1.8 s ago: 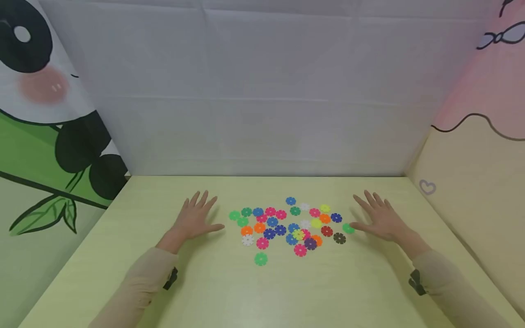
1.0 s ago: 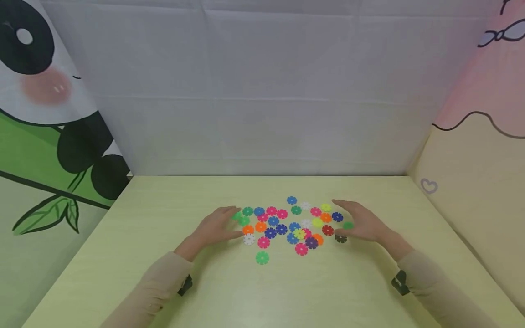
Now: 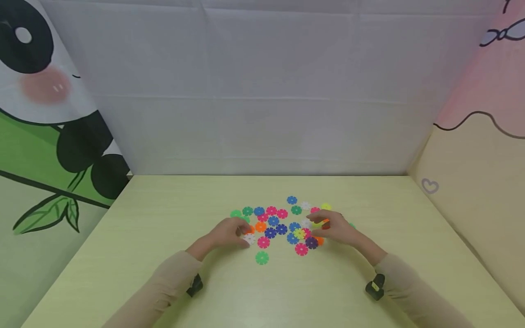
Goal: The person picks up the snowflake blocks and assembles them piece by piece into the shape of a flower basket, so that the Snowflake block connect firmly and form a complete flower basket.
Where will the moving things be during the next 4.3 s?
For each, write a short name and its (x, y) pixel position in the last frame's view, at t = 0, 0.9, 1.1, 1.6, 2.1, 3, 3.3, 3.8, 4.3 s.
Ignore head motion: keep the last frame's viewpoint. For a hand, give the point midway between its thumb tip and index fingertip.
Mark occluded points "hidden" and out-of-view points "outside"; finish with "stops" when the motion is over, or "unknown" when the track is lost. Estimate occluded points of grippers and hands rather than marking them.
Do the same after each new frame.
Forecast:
white snowflake block: (250, 239) (249, 238) (251, 237) (256, 235) (271, 222) (278, 219) (279, 220) (281, 225) (275, 227)
yellow snowflake block: (299, 233) (299, 233) (300, 233) (299, 231) (292, 217) (288, 217) (287, 219) (288, 221) (281, 221)
left hand: (243, 238) (242, 239) (242, 237) (249, 232) (263, 220) (270, 215) (271, 217) (273, 222) (266, 224)
right hand: (301, 225) (291, 233) (291, 233) (291, 231) (285, 217) (284, 217) (282, 219) (283, 222) (300, 234)

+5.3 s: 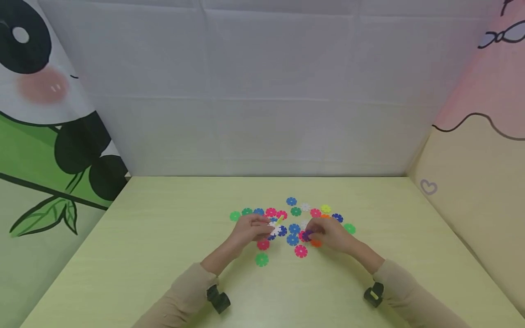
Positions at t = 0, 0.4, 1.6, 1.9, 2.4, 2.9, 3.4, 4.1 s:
white snowflake block: (275, 229) (281, 226) (285, 228) (274, 225) (266, 225) (268, 226) (279, 227) (285, 230)
yellow snowflake block: (280, 220) (285, 218) (288, 219) (275, 216) (266, 216) (267, 216) (277, 217) (281, 219)
purple snowflake block: (307, 236) (296, 221) (293, 223) (280, 220) (273, 218) (273, 219) (284, 219) (289, 219)
orange snowflake block: (316, 243) (316, 243) (316, 243) (316, 243) (316, 243) (316, 241) (306, 230) (296, 224)
right hand: (300, 235) (291, 222) (288, 225) (298, 223) (307, 239) (308, 241) (299, 230) (291, 226)

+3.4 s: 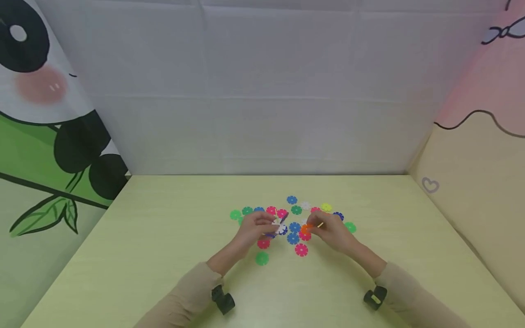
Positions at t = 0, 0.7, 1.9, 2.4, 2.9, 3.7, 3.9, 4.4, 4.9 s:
yellow snowflake block: (277, 216) (282, 217) (281, 221) (281, 224) (268, 224) (275, 223) (277, 218) (278, 215) (276, 213)
purple snowflake block: (285, 218) (290, 218) (290, 221) (288, 223) (274, 224) (281, 222) (284, 218) (287, 213) (285, 210)
orange snowflake block: (307, 229) (296, 224) (295, 226) (293, 227) (280, 227) (288, 225) (291, 221) (293, 217) (292, 212)
dark brown snowflake block: hidden (343, 237) (343, 237) (343, 237) (343, 237) (333, 232) (317, 227) (297, 221) (293, 217)
right hand: (300, 229) (291, 225) (289, 226) (289, 227) (329, 229) (325, 232) (310, 227) (290, 222) (288, 220)

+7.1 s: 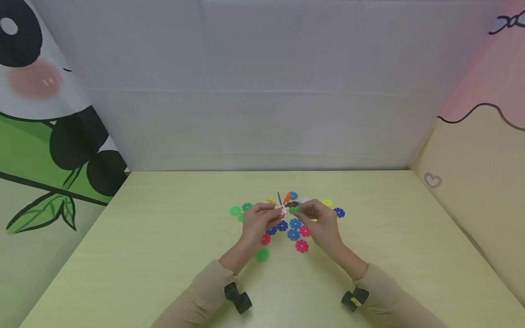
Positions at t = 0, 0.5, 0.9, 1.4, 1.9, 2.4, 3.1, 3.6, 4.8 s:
white snowflake block: (283, 210) (282, 209) (283, 209) (283, 210) (286, 211) (287, 210) (288, 230) (281, 225) (281, 224)
yellow snowflake block: (272, 202) (270, 203) (270, 202) (271, 203) (273, 204) (275, 206) (272, 222) (270, 233) (270, 232)
orange snowflake block: (287, 199) (286, 197) (285, 197) (286, 198) (288, 200) (289, 200) (282, 220) (275, 217) (274, 217)
dark brown snowflake block: (293, 204) (291, 203) (291, 201) (292, 203) (295, 205) (296, 203) (291, 218) (281, 214) (280, 212)
light green snowflake block: (295, 210) (294, 208) (294, 207) (293, 209) (296, 211) (297, 209) (296, 224) (288, 218) (288, 216)
dark red snowflake block: (329, 226) (329, 226) (329, 226) (329, 226) (329, 226) (329, 226) (329, 226) (329, 226) (318, 220)
left hand: (271, 207) (270, 208) (271, 207) (271, 208) (275, 210) (270, 209) (280, 224) (273, 219) (271, 217)
right hand: (289, 212) (287, 212) (287, 211) (287, 212) (287, 214) (290, 213) (291, 224) (308, 216) (312, 220)

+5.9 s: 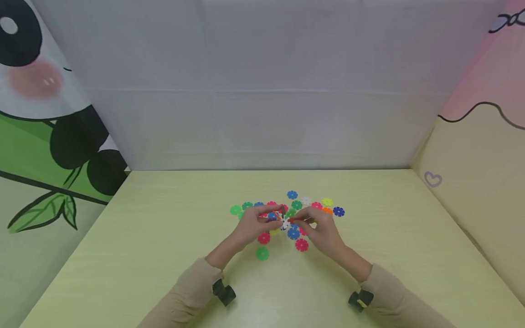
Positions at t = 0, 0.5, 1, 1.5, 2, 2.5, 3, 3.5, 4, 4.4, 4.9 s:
white snowflake block: (285, 223) (286, 220) (285, 222) (274, 220) (271, 220) (275, 221) (281, 214) (281, 214) (283, 214) (285, 214) (286, 223)
purple snowflake block: hidden (274, 219) (272, 221) (261, 219) (258, 221) (263, 221) (268, 216) (269, 216) (270, 217) (273, 218) hidden
orange snowflake block: (278, 215) (279, 211) (277, 212) (266, 212) (263, 212) (267, 214) (272, 207) (272, 208) (274, 209) (276, 209) (275, 223)
dark brown snowflake block: (283, 211) (284, 208) (283, 211) (272, 210) (269, 210) (273, 211) (278, 204) (278, 203) (278, 204) (280, 204) (276, 215)
light green snowflake block: (291, 213) (292, 210) (292, 212) (279, 212) (277, 212) (281, 213) (286, 205) (286, 203) (287, 204) (288, 203) (284, 213)
dark red snowflake block: (294, 220) (296, 216) (294, 219) (284, 217) (280, 219) (285, 218) (290, 210) (290, 209) (292, 210) (293, 209) (292, 214)
dark blue snowflake block: (339, 211) (339, 211) (339, 211) (339, 211) (339, 211) (336, 209) (300, 212) (293, 215) (293, 215) (294, 214) (297, 220)
left hand: (277, 214) (278, 213) (277, 215) (266, 214) (263, 215) (267, 214) (272, 208) (273, 208) (274, 209) (275, 209) (277, 217)
right hand: (286, 221) (290, 218) (286, 222) (324, 201) (331, 211) (328, 209) (294, 213) (287, 217) (285, 218) (286, 217) (289, 220)

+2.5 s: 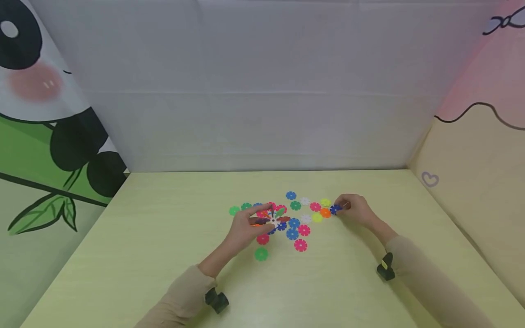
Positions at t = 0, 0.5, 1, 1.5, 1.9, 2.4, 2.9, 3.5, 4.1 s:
white snowflake block: (274, 221) (279, 214) (280, 214) (281, 214) (284, 214) (285, 223) (278, 225) (275, 225) (279, 218)
purple snowflake block: (262, 221) (267, 216) (268, 216) (269, 217) (272, 218) hidden hidden hidden hidden
orange snowflake block: (266, 214) (271, 208) (271, 208) (272, 209) (275, 209) (274, 224) (266, 226) (263, 228) (267, 222)
light green snowflake block: (280, 213) (285, 205) (285, 203) (286, 204) (287, 203) (283, 214) (275, 215) (272, 215) (275, 209)
dark red snowflake block: (284, 219) (288, 210) (289, 210) (290, 210) (292, 209) (291, 214) (282, 216) (280, 216) (283, 209)
dark blue snowflake block: (335, 209) (298, 212) (291, 215) (291, 215) (293, 214) (295, 220) (287, 222) (285, 222) (289, 213)
pink snowflake block: (304, 230) (304, 230) (304, 230) (304, 230) (304, 230) (304, 230) (304, 230) (307, 228) (296, 219)
right hand: (327, 209) (293, 213) (285, 217) (284, 219) (285, 217) (288, 221) (300, 224) (297, 229) (288, 220)

